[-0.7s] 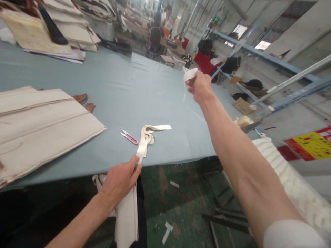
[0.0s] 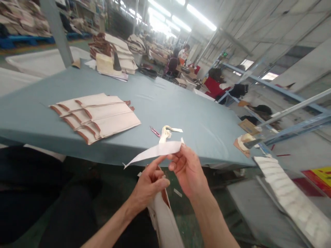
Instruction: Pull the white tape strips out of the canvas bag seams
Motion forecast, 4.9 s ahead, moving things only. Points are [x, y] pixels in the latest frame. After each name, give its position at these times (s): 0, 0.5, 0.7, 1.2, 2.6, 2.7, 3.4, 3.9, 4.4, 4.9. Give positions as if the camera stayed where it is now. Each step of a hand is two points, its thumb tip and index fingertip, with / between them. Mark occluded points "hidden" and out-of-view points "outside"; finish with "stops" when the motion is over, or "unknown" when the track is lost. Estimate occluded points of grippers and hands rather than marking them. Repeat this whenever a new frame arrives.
canvas bag with brown lining: [163, 217] [121, 247] outside outside outside outside outside [83, 244] outside outside
white tape strip: [155, 151] [129, 186] [116, 200] [105, 209] [103, 235] [102, 235] [104, 223] [105, 221] [96, 231] outside
left hand: [170, 178]/[170, 163] [123, 185]/[130, 180] [122, 206]/[132, 198] [115, 217]/[113, 232] [89, 233]/outside [88, 231]/outside [90, 217]/[86, 239] [99, 230]/[100, 226] [86, 231]/[90, 237] outside
right hand: [180, 143]/[173, 146] [153, 195]/[149, 198] [152, 191]/[151, 189] [105, 204]/[102, 209] [94, 233]/[103, 232] [92, 234]/[102, 233] [95, 222]/[102, 222] [95, 219]/[103, 221] [89, 227]/[99, 222] outside

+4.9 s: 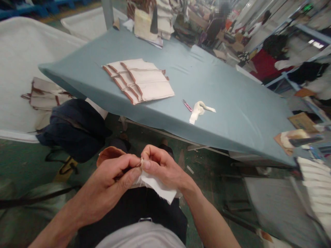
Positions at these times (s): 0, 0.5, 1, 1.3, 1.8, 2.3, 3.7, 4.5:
canvas bag with brown lining: [132, 176] [122, 181] [134, 180] [139, 179] [141, 179] [142, 174] [147, 181] [146, 190]
white tape strip: [158, 186] [146, 190] [152, 183] [156, 198] [156, 197] [152, 193] [160, 196] [154, 207]
left hand: [141, 167]/[141, 179] [129, 167]/[130, 177] [133, 160]/[138, 170] [135, 164]/[143, 174] [131, 161]/[144, 166] [133, 161]/[144, 165] [142, 178]/[138, 189] [141, 190]/[144, 201]
right hand: [134, 168]/[147, 165] [130, 162]/[140, 164] [154, 143]/[153, 143] [136, 185]/[138, 152] [143, 169]/[156, 169] [145, 159]/[146, 165] [152, 172]/[158, 175] [160, 193]/[160, 195]

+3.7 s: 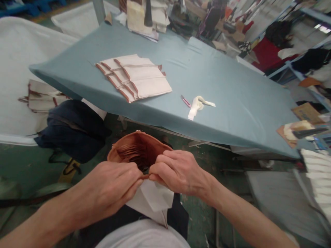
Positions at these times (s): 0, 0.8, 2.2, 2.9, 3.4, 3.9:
canvas bag with brown lining: [142, 183] [143, 187] [138, 183] [150, 173] [85, 130] [30, 93]
white tape strip: [157, 196] [151, 208] [150, 224] [128, 176] hidden hidden
left hand: [138, 179]/[135, 190] [137, 191]/[140, 202] [137, 211]/[125, 220] [107, 144]/[99, 167] unknown
right hand: [147, 173]/[154, 175] [156, 194]/[157, 195] [154, 200]/[151, 213] [155, 141]/[148, 133] [152, 116]/[155, 120] [133, 89]/[137, 87]

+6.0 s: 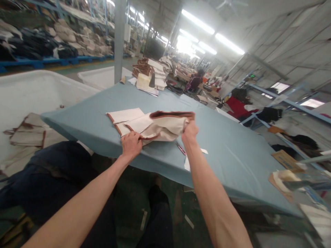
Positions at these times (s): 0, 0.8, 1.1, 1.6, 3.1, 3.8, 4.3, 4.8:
canvas bag with brown lining: [165, 127] [187, 203] [170, 239] outside outside outside [143, 236] hidden
left hand: [144, 139]/[140, 138] [139, 141]/[141, 137] [156, 225]/[157, 230] outside outside [146, 230]/[142, 237] unknown
right hand: [185, 114]/[182, 119] [199, 156]/[194, 163] [165, 195]/[171, 203] [163, 247]/[163, 234] outside outside [148, 247]/outside [189, 173]/[192, 165]

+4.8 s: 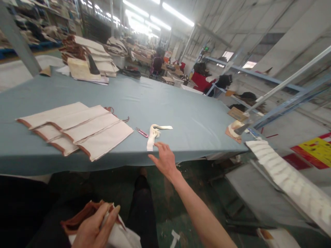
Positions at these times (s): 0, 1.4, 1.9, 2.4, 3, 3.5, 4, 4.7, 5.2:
canvas bag with brown lining: hidden [138, 179] [140, 181] [146, 175] [147, 172] [149, 173] [78, 245] outside [89, 174]
bundle of white tape strips: [154, 133] [157, 134] [166, 130] [167, 131] [164, 134] [163, 132] [162, 138] stops
white tape strip: hidden hidden [175, 111] [178, 110] [184, 114] [175, 109] [121, 158] [133, 141] [161, 134]
white tape strip: hidden hidden hidden hidden hidden [169, 125] [119, 186] [99, 195] [135, 139]
right hand: [151, 156]/[153, 147] [160, 133]/[159, 137] [176, 106]/[174, 109] [181, 107]/[178, 108] [192, 101]/[190, 103] [172, 101]/[173, 109] [106, 164]/[119, 168] [133, 134]/[133, 138] [163, 124]/[168, 132]

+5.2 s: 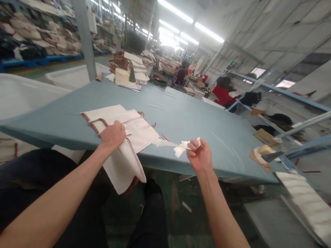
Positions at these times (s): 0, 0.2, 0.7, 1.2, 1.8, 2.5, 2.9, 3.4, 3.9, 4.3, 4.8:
canvas bag with brown lining: [123, 165] [124, 160] [125, 159] [111, 199] outside [119, 234] outside [94, 243] outside outside outside
white tape strip: [192, 144] [185, 172] [190, 206] [174, 179] [139, 219] [134, 234] [155, 218] outside outside outside [122, 244]
white tape strip: [160, 143] [135, 143] [132, 138] stops
left hand: [124, 126]/[121, 128] [126, 132]/[121, 131] [121, 124]/[117, 125] [129, 164]/[124, 176] [131, 204]/[145, 198] [148, 239]/[158, 239] [114, 203]/[114, 226] [81, 197]/[90, 223] outside outside outside/[121, 246]
right hand: [197, 136]/[200, 144] [194, 159]/[198, 169] [194, 195]/[194, 209] [182, 168]/[182, 181] [162, 214]/[159, 229] [158, 229]/[156, 219] [160, 201]/[156, 206] outside outside outside [118, 234]/[122, 243]

